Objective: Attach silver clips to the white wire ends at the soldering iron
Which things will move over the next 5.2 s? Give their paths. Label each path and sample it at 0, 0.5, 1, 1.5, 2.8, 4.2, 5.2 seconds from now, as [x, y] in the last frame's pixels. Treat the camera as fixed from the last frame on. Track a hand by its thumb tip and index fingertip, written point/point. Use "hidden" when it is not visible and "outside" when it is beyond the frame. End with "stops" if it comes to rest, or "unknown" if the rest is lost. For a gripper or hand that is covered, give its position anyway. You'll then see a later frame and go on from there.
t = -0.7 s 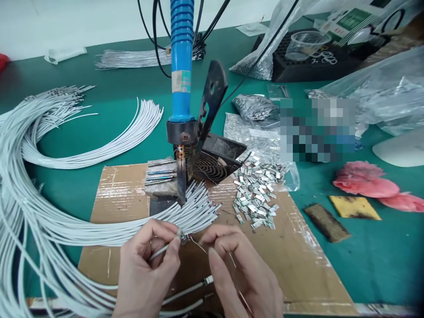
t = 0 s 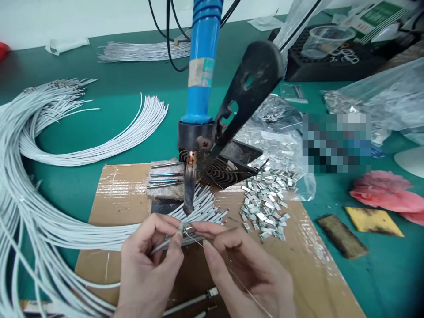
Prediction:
white cable: [161, 246] [162, 246] [161, 239] [161, 230] stops
silver clip: [188, 231] [188, 227] [188, 222] [188, 216] stops
thin solder wire: [237, 279] [237, 275] [237, 264] [237, 257] [238, 254] [239, 258] [238, 262]
left hand: [183, 232]/[179, 244] [185, 231]/[180, 242] [182, 226]/[178, 234] [183, 219]/[179, 225] [180, 215]/[178, 224] stops
right hand: [206, 241]/[211, 265] [204, 238]/[211, 260] [203, 231]/[210, 252] [202, 223]/[208, 240] [203, 222]/[209, 238] [205, 222]/[209, 241] [203, 225]/[206, 242]

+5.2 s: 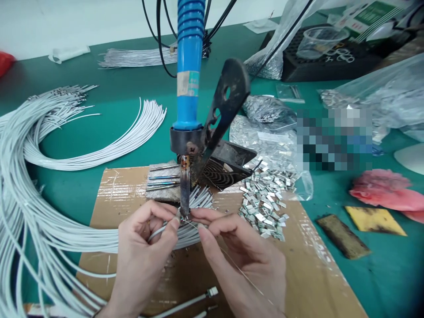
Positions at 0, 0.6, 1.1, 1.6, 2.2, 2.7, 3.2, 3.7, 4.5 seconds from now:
white cable: [158, 231] [159, 233] [159, 233] [159, 234] [159, 234] [159, 235] [160, 234] [159, 235] [159, 247]
silver clip: [185, 218] [186, 220] [186, 220] [187, 220] [187, 220] [187, 220] [188, 221] [186, 221] [189, 228]
thin solder wire: [234, 262] [234, 266] [232, 267] [232, 267] [232, 268] [230, 267] [230, 267] [228, 268] [241, 271]
left hand: [178, 218]/[175, 226] [177, 218]/[178, 228] [179, 219]/[179, 227] [175, 219]/[176, 228] [178, 218]/[177, 228] [176, 218]/[178, 228] [175, 219]/[178, 229] [174, 218]/[177, 226] [179, 227]/[177, 238]
right hand: [200, 226]/[203, 243] [200, 226]/[203, 243] [200, 228]/[201, 241] [199, 228]/[200, 242] [199, 228]/[199, 242] [199, 229]/[199, 242] [199, 229]/[198, 241] [199, 229]/[196, 241] [212, 226]/[208, 230]

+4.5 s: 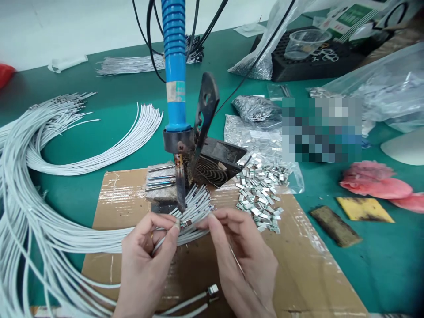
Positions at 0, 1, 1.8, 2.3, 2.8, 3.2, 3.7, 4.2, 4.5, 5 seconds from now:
thin solder wire: [237, 261] hidden [329, 302] [261, 289] [248, 294] [273, 291] [244, 299] [239, 303] [240, 302] [243, 303]
white cable: hidden hidden hidden [185, 273] [183, 275] [184, 275] [173, 273] [174, 275] stops
silver clip: hidden hidden [253, 235] [216, 267] [199, 272] [220, 266] [198, 275] [193, 270] [194, 272] [195, 274]
right hand: [209, 221]/[205, 225] [330, 224]/[278, 226] [255, 235]/[257, 235] [214, 257]/[213, 263] [197, 270]/[189, 269] [214, 254]/[209, 256] [196, 267]/[188, 271] [195, 273]/[182, 271] [195, 273]/[184, 272] [195, 275]/[188, 284]

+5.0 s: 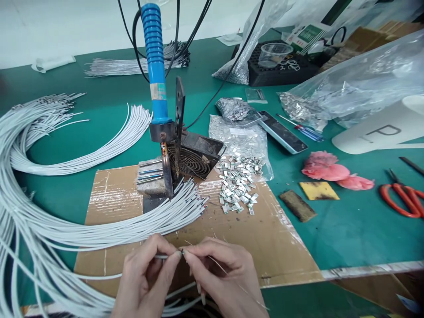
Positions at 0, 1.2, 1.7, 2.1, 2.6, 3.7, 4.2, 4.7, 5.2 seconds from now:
thin solder wire: [222, 269] [222, 266] [227, 252] [222, 259] [218, 265] [218, 260] [224, 252] [216, 260] [215, 270]
white cable: [162, 257] [156, 258] [155, 252] [155, 252] [156, 254] stops
silver clip: [183, 252] [181, 248] [189, 245] [180, 246] [180, 249] [182, 249] [190, 245] [180, 244] [179, 245]
left hand: [176, 249]/[178, 269] [181, 240]/[174, 254] [184, 242]/[172, 252] [181, 239]/[172, 252] [184, 242]/[171, 254] [172, 248]/[174, 256] [175, 242]/[170, 252] [171, 242]/[169, 254] [177, 237]/[171, 254]
right hand: [182, 252]/[177, 261] [188, 248]/[176, 256] [186, 237]/[181, 238] [183, 247]/[175, 247] [184, 247]/[170, 238] [182, 245]/[174, 254] [187, 235]/[182, 239] [181, 244]/[175, 251] [189, 253]/[179, 249]

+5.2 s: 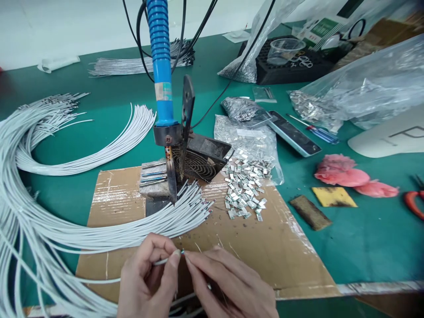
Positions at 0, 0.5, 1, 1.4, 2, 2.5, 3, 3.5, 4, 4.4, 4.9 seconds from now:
thin solder wire: [222, 283] [234, 267] [232, 265] [226, 267] [225, 274] [228, 270] [228, 259] [228, 260] [226, 259] [209, 235] [191, 230]
white cable: [161, 262] [160, 261] [159, 257] [160, 256] [162, 257] [163, 257] [164, 257] [165, 255] [164, 252] [159, 238] [155, 229]
silver clip: [183, 253] [197, 249] [194, 242] [184, 246] [186, 248] [186, 248] [188, 245] [187, 245] [190, 242] [183, 226] [178, 214]
left hand: [181, 245]/[174, 261] [177, 246]/[174, 256] [174, 241]/[172, 253] [175, 240]/[173, 252] [175, 242]/[174, 256] [175, 243]/[175, 256] [183, 246]/[182, 257] [182, 245]/[183, 257] [182, 243]/[182, 253] [175, 229]/[173, 237] [170, 219]/[170, 228]
right hand: [194, 261]/[183, 258] [198, 249]/[193, 251] [194, 241]/[190, 243] [189, 247]/[184, 251] [198, 253]/[189, 253] [192, 245]/[186, 243] [191, 239]/[185, 237] [190, 241]/[183, 238] [201, 234]/[188, 229] [215, 225]/[212, 240] [196, 229]/[199, 246]

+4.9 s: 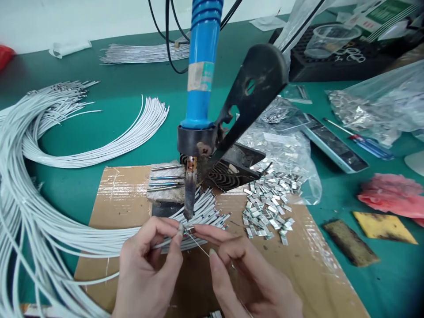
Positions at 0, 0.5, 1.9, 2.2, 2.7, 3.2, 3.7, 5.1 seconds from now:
thin solder wire: [205, 252] [206, 247] [209, 239] [208, 239] [208, 240] [207, 240] [206, 240] [204, 237]
white cable: [162, 244] [164, 240] [162, 232] stops
silver clip: [189, 229] [190, 225] [189, 218] stops
left hand: [180, 233]/[179, 244] [182, 232]/[181, 241] [176, 218]/[179, 226] [176, 220]/[177, 231] stops
right hand: [212, 251]/[215, 275] [212, 246]/[216, 269] [215, 233]/[216, 258] [215, 235]/[217, 260] [215, 235]/[217, 263] [213, 234]/[215, 260] [212, 235]/[214, 261] [209, 236]/[212, 257]

